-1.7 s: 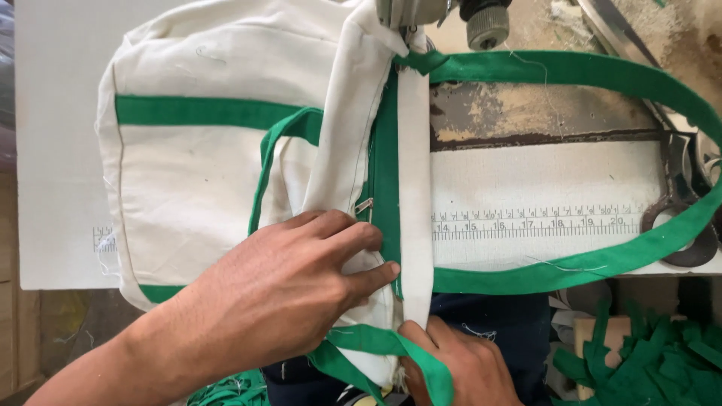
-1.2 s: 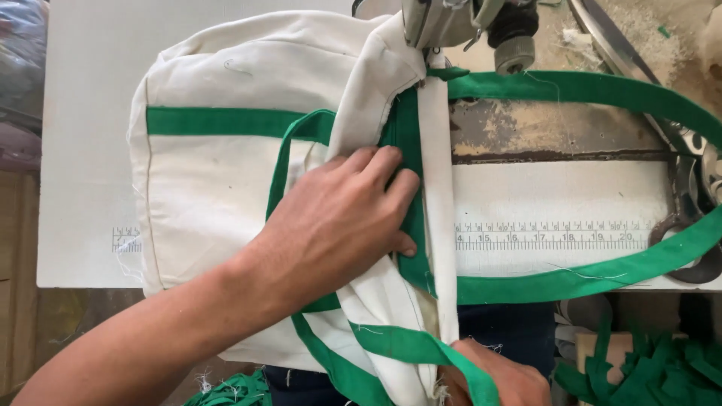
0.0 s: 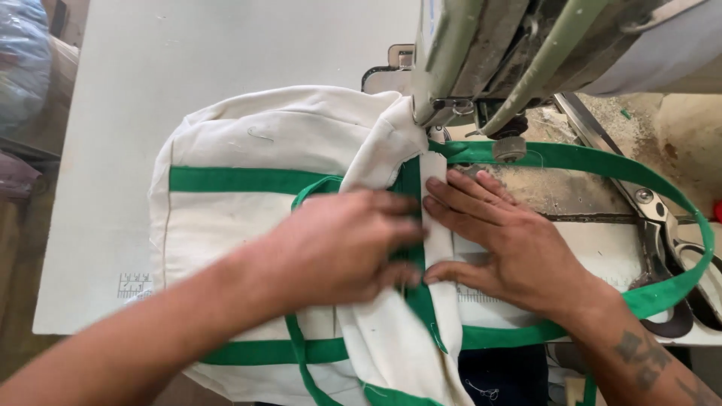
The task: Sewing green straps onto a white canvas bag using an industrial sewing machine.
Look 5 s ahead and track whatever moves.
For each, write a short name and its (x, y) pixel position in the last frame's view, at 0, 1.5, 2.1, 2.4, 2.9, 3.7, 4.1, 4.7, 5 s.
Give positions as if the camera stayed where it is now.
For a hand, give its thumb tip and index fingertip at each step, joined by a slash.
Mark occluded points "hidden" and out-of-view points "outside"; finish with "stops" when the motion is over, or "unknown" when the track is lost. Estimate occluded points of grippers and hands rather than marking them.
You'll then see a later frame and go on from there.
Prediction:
white canvas bag with green straps: (310, 226) (308, 213) (301, 194) (301, 183) (295, 184) (312, 212) (310, 211) (310, 207) (302, 217)
left hand: (426, 278)/(432, 236) (410, 277)/(418, 234) (396, 254)/(415, 214) (396, 236)/(414, 196) (419, 317)/(439, 303) (399, 306)/(427, 268) (392, 305)/(424, 264) (396, 313)/(424, 274) (401, 300)/(411, 280)
right hand: (430, 280)/(423, 201) (428, 280)/(417, 208) (425, 257)/(414, 192) (428, 237)/(420, 177) (425, 217)/(437, 137) (443, 347)/(471, 331) (442, 355)/(450, 362) (430, 359)/(447, 363) (453, 343)/(456, 340)

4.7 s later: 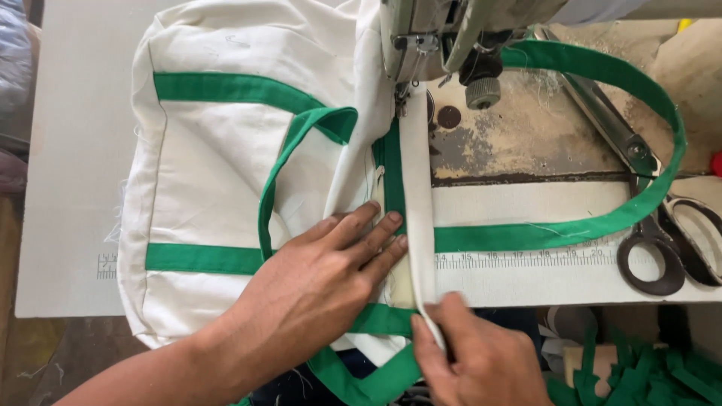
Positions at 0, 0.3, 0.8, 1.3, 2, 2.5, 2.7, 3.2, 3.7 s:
white canvas bag with green straps: (282, 175) (273, 185) (273, 182) (277, 175) (274, 170) (270, 166) (268, 165) (264, 147) (256, 114)
left hand: (374, 279)/(403, 239) (380, 266)/(391, 246) (377, 277)/(399, 233) (371, 273)/(407, 240) (372, 254)/(384, 225) (363, 192)/(324, 137) (369, 230)/(381, 190) (369, 241)/(395, 209) (366, 198)/(394, 167)
right hand: (415, 326)/(432, 329) (435, 306)/(438, 304) (409, 315)/(430, 313) (410, 329)/(410, 306) (412, 282)/(406, 219) (408, 282)/(404, 225) (409, 287)/(404, 228) (408, 269)/(395, 198) (407, 224)/(398, 164)

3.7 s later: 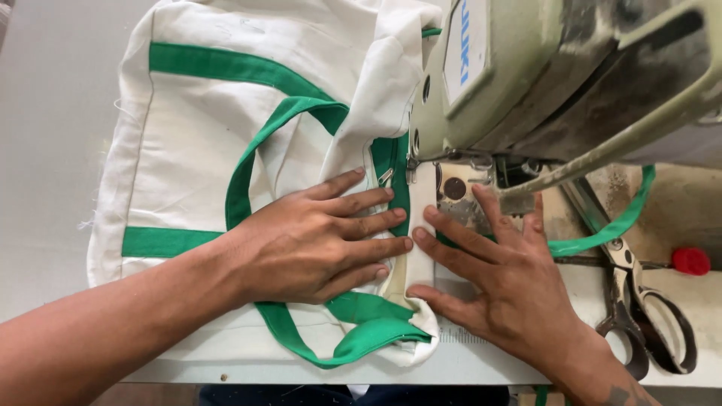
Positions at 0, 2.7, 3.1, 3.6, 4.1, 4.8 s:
white canvas bag with green straps: (271, 169) (270, 144) (249, 215) (224, 219) (231, 247) (234, 252)
left hand: (386, 276)/(412, 243) (410, 285)/(361, 304) outside/(398, 331) (400, 284)/(420, 255) (398, 308)/(391, 255) (398, 312)/(413, 256)

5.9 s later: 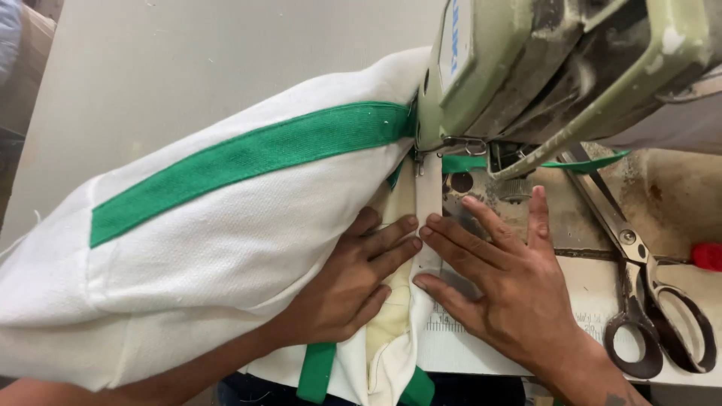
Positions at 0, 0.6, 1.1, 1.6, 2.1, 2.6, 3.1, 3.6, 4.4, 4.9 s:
white canvas bag with green straps: (243, 220) (244, 165) (234, 145) (284, 233) (244, 236) (262, 257) (254, 256) (254, 238) (233, 229) (236, 233)
left hand: (392, 286)/(420, 237) (388, 234)/(419, 187) (239, 268)/(293, 248) outside/(507, 367) (440, 251)/(439, 242) (423, 322)/(421, 227) (379, 288)/(413, 235) (389, 288)/(427, 242) (357, 282)/(388, 237) (392, 289)/(426, 240)
right hand: (418, 276)/(421, 231) (420, 231)/(419, 181) (440, 355)/(459, 348) (478, 331)/(498, 306) (440, 339)/(465, 355) (441, 327)/(469, 341) (430, 352)/(452, 369) (476, 336)/(518, 306) (418, 291)/(428, 236) (436, 283)/(436, 230)

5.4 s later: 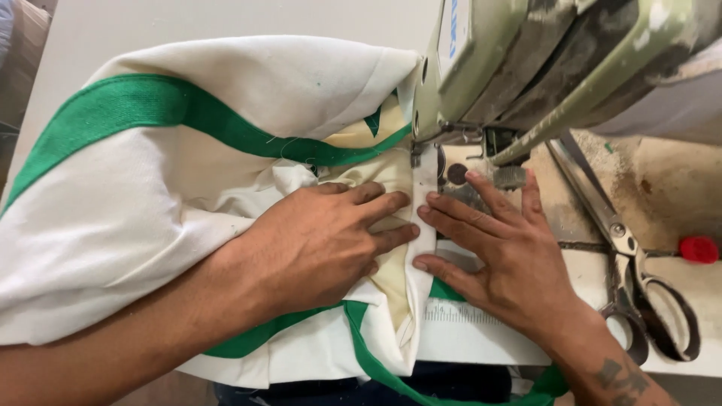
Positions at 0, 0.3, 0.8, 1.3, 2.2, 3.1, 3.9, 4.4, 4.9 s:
white canvas bag with green straps: (231, 197) (228, 170) (192, 167) (264, 284) (289, 274) (286, 264) (274, 249) (261, 239) (254, 314)
left hand: (382, 258)/(415, 229) (378, 239)/(416, 201) (324, 353)/(346, 182) (388, 315)/(384, 246) (392, 282)/(419, 244) (378, 286)/(427, 248) (366, 270)/(411, 239) (356, 239)/(409, 219) (268, 283)/(217, 314)
right hand: (421, 266)/(422, 212) (418, 239)/(418, 190) (405, 319)/(399, 248) (389, 400)/(410, 403) (415, 383)/(419, 381) (448, 292)/(463, 289) (411, 290)/(419, 222) (409, 269)/(415, 204) (308, 380)/(321, 267)

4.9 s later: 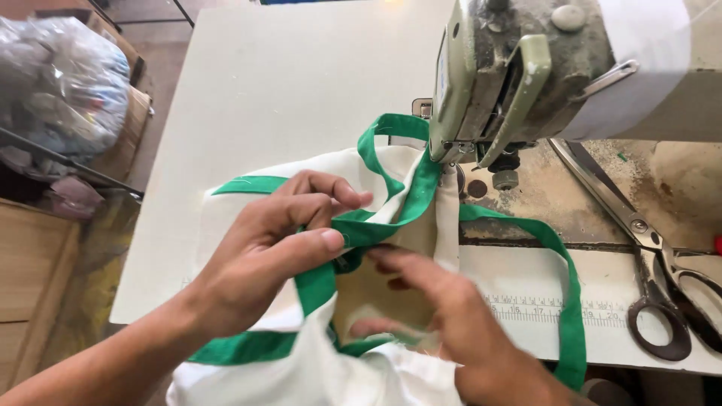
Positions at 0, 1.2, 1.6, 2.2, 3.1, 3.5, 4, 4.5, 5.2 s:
white canvas bag with green straps: (322, 276) (317, 275) (326, 268) (328, 268) (341, 267) (339, 267) (343, 266) (339, 264) (339, 259)
left hand: (335, 236)/(304, 259) (386, 228)/(369, 231) (404, 240)/(372, 221) (385, 348)/(384, 323) (425, 400)/(423, 335) (425, 390)/(415, 386) (431, 401)/(424, 397) outside/(434, 386) (422, 396)/(425, 380)
right hand: (360, 342)/(367, 256) (371, 295)/(393, 307) outside outside (451, 404)/(425, 385) outside/(425, 386) (448, 405)/outside (448, 402)/(428, 403) (425, 384)/(418, 376)

